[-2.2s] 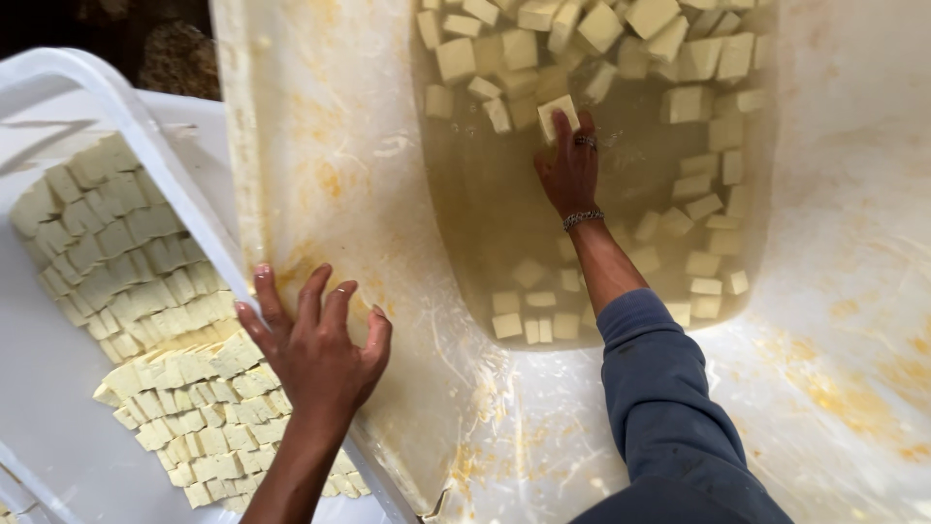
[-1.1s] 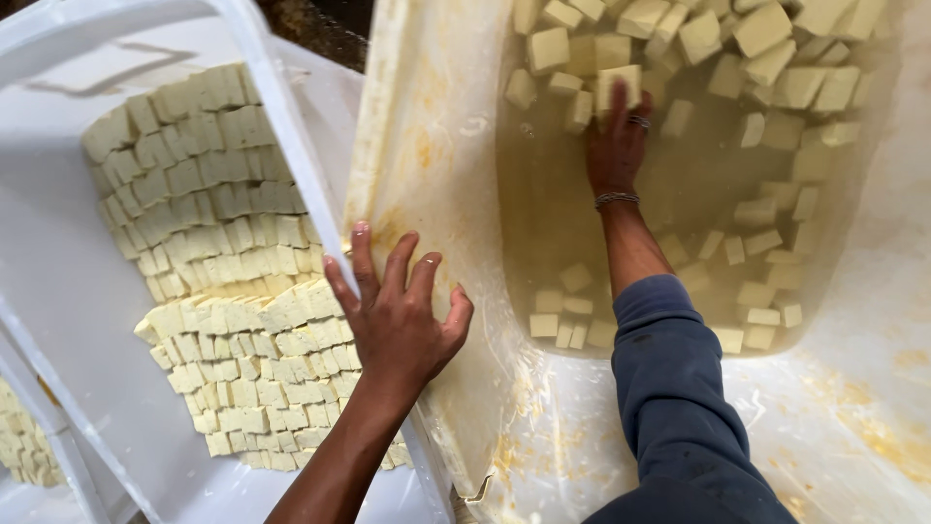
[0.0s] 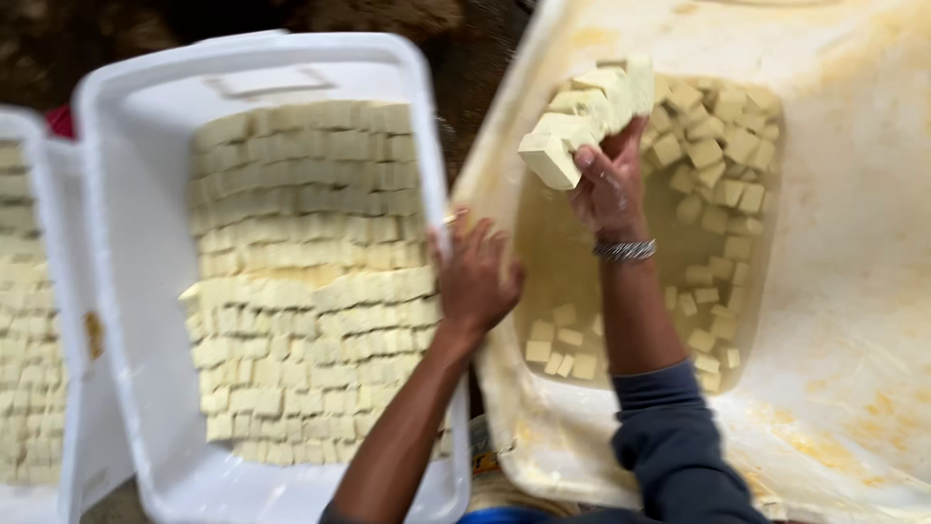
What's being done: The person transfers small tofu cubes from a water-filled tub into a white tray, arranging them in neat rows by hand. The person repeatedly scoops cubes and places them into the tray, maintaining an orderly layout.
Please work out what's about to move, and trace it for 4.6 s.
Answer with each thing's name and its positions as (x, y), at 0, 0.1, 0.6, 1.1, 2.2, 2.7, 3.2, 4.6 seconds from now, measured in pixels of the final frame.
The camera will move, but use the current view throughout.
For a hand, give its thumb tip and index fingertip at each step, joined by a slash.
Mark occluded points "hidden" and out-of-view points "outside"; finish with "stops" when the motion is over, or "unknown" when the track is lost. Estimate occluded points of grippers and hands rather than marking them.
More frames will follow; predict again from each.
stack of tofu cubes: (586, 119) (546, 105) (309, 347) (317, 320) (374, 308) (378, 308) hidden hidden
left hand: (516, 258)/(499, 233) (504, 260)/(495, 232) (263, 385)/(286, 358) (264, 344)/(262, 324) (345, 323)/(360, 306) (371, 310)/(362, 288) (434, 252)/(384, 216) (440, 258)/(412, 225)
right hand: (584, 147)/(620, 86) (544, 141)/(594, 69) (279, 398)/(333, 317) (342, 350)/(304, 298) (399, 306)/(398, 303) (352, 384)/(329, 351) (716, 356)/(706, 338) (661, 325)/(677, 311)

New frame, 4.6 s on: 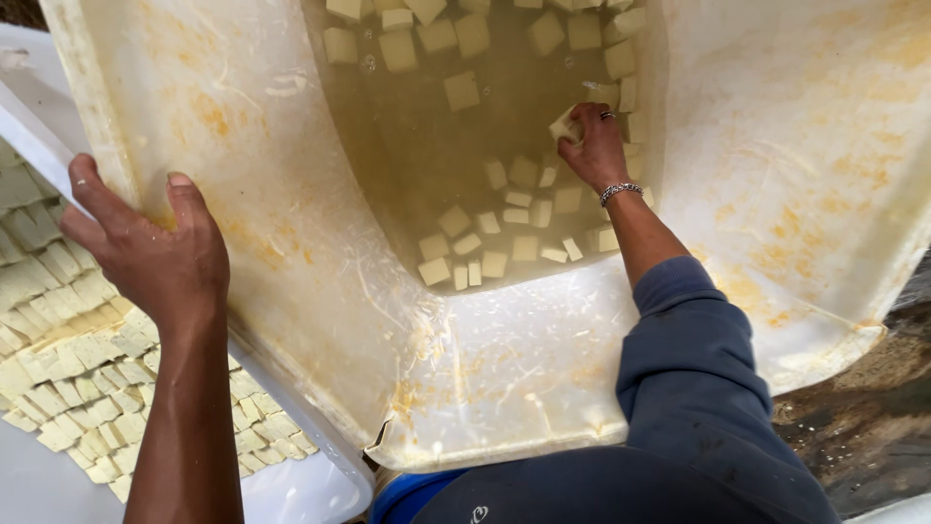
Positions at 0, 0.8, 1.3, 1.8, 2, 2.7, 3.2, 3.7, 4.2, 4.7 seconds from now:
stack of tofu cubes: (569, 125) (512, 128) (471, 54) (370, 38) (16, 162) (153, 363) (159, 343) hidden hidden hidden
left hand: (178, 188)/(84, 163) (171, 193)/(62, 153) (167, 182)/(38, 142) (185, 190)/(71, 147) (192, 205)/(82, 178) (200, 300)/(100, 264) (197, 278)/(105, 244) (170, 247)/(91, 224) (195, 219)/(122, 196) (191, 221)/(112, 192)
right hand: (564, 139)/(574, 114) (509, 140)/(527, 112) (448, 86)/(476, 48) (364, 71)/outside (65, 241)/outside (137, 353)/(127, 351) (183, 359)/(135, 336) (392, 90)/(356, 58) (641, 42)/(668, 11) outside

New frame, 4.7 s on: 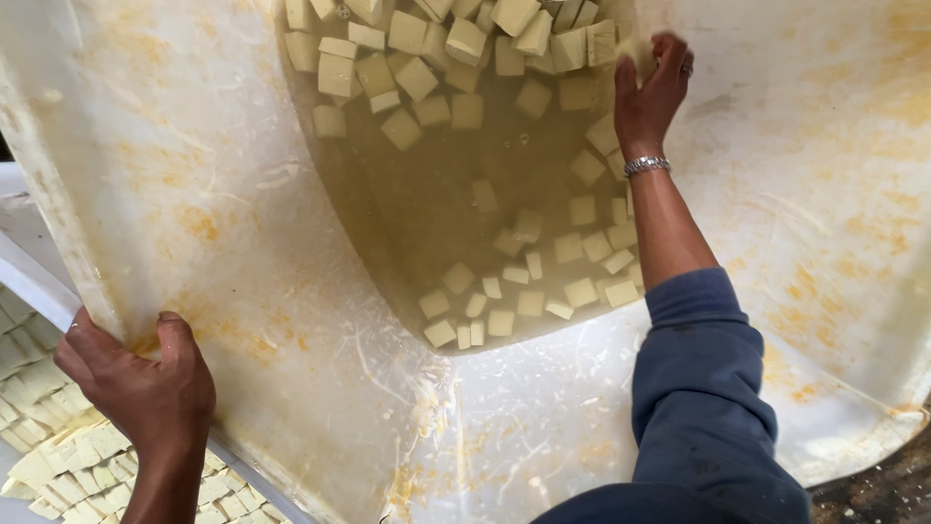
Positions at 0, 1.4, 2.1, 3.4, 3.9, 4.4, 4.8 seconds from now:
stack of tofu cubes: (637, 58) (512, 8) (456, 25) outside (124, 483) hidden hidden
left hand: (167, 328)/(99, 311) (151, 326)/(86, 307) (153, 320)/(76, 295) outside (27, 498)/(120, 493) outside (157, 330)/(7, 307)
right hand: (620, 64)/(646, 48) (497, 13)/outside (467, 54)/outside outside (154, 459)/(167, 452) outside (525, 176)/(519, 153)

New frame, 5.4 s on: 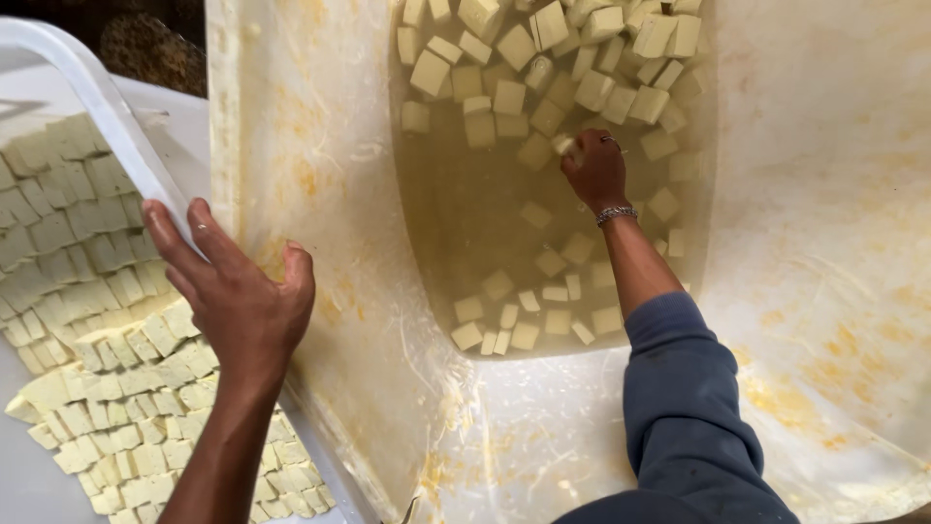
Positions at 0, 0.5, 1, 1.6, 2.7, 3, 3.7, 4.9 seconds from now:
stack of tofu cubes: (566, 146) (534, 158) (554, 111) (531, 76) (497, 112) (498, 123) outside outside
left hand: (288, 246)/(192, 201) (297, 257)/(208, 209) (299, 252)/(216, 205) (303, 250)/(224, 203) (296, 260)/(218, 219) (289, 254)/(215, 220) outside/(204, 452) outside
right hand: (570, 151)/(580, 139) (527, 172)/(533, 148) (547, 130)/(554, 97) (508, 91)/(542, 58) (493, 146)/(504, 108) (483, 139)/(519, 98) outside outside

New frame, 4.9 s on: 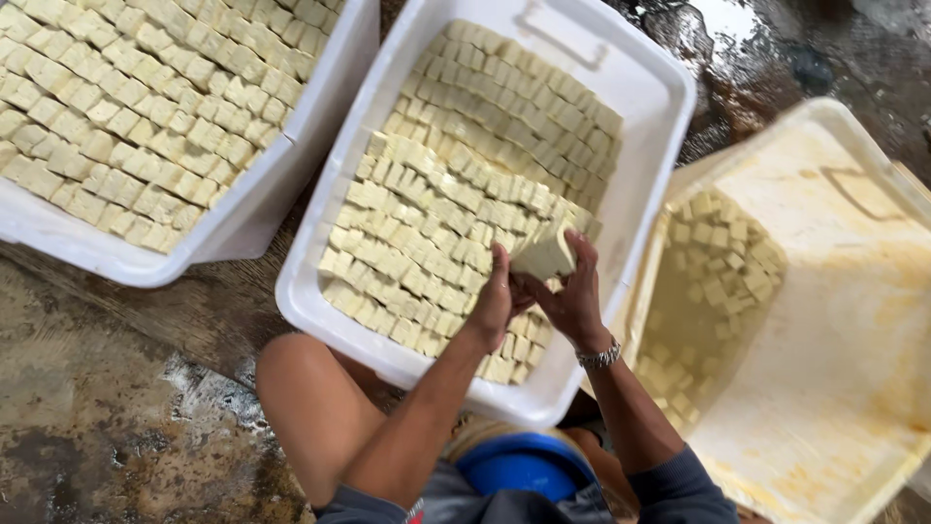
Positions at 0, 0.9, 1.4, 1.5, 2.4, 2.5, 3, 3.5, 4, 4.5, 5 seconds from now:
stack of tofu cubes: (543, 253) (416, 157) (435, 166) (435, 166) hidden hidden hidden hidden hidden hidden hidden
stack of tofu cubes: hidden hidden hidden hidden hidden hidden (674, 264) (692, 233) (670, 205) (696, 221) (700, 414)
left hand: (496, 251)/(540, 262) (369, 193)/(373, 183) (387, 205)/(384, 193) (414, 216)/(410, 203) (648, 217)/(644, 176) (654, 217)/(656, 173) (662, 218)/(664, 170) (662, 222)/(665, 173) (660, 225)/(659, 175) (660, 223)/(654, 173) (665, 387)/(675, 380)
right hand: (523, 279)/(572, 229) (422, 184)/(407, 134) (426, 177)/(422, 125) (480, 203)/(484, 157) (697, 288)/(700, 283) (684, 271)/(690, 268) (656, 264)/(668, 260) (684, 236)/(700, 231) (657, 210)/(676, 201) (690, 225)/(709, 219) (682, 444)/(738, 424)

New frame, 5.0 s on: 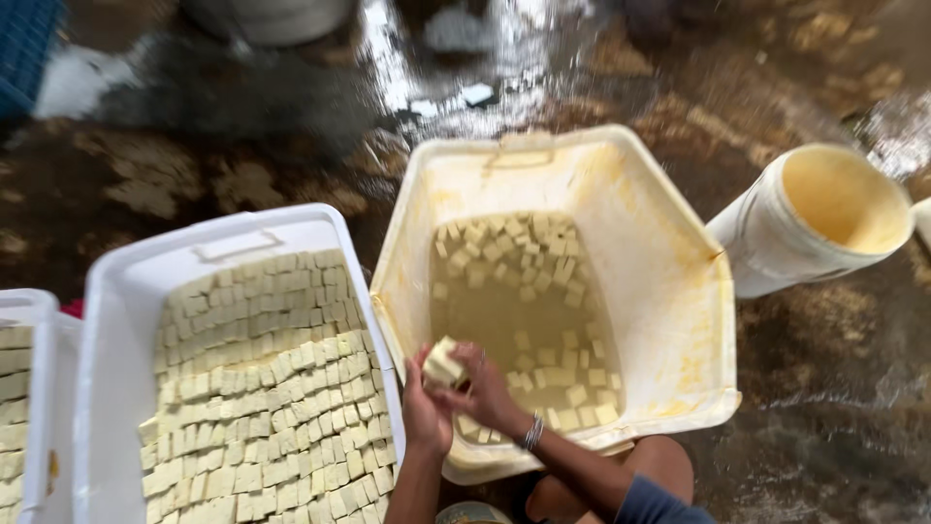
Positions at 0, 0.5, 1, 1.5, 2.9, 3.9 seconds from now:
stack of tofu cubes: (444, 365) (389, 446) (348, 510) outside (97, 414) (109, 408)
left hand: (414, 370)/(434, 357) (337, 453)/(376, 434) (298, 483)/(371, 476) outside/(301, 487) (39, 498)/(75, 481) (72, 500)/(91, 487)
right hand: (437, 394)/(448, 353) (416, 463)/(406, 429) outside/(339, 498) outside (96, 430)/(90, 412) (107, 414)/(118, 404)

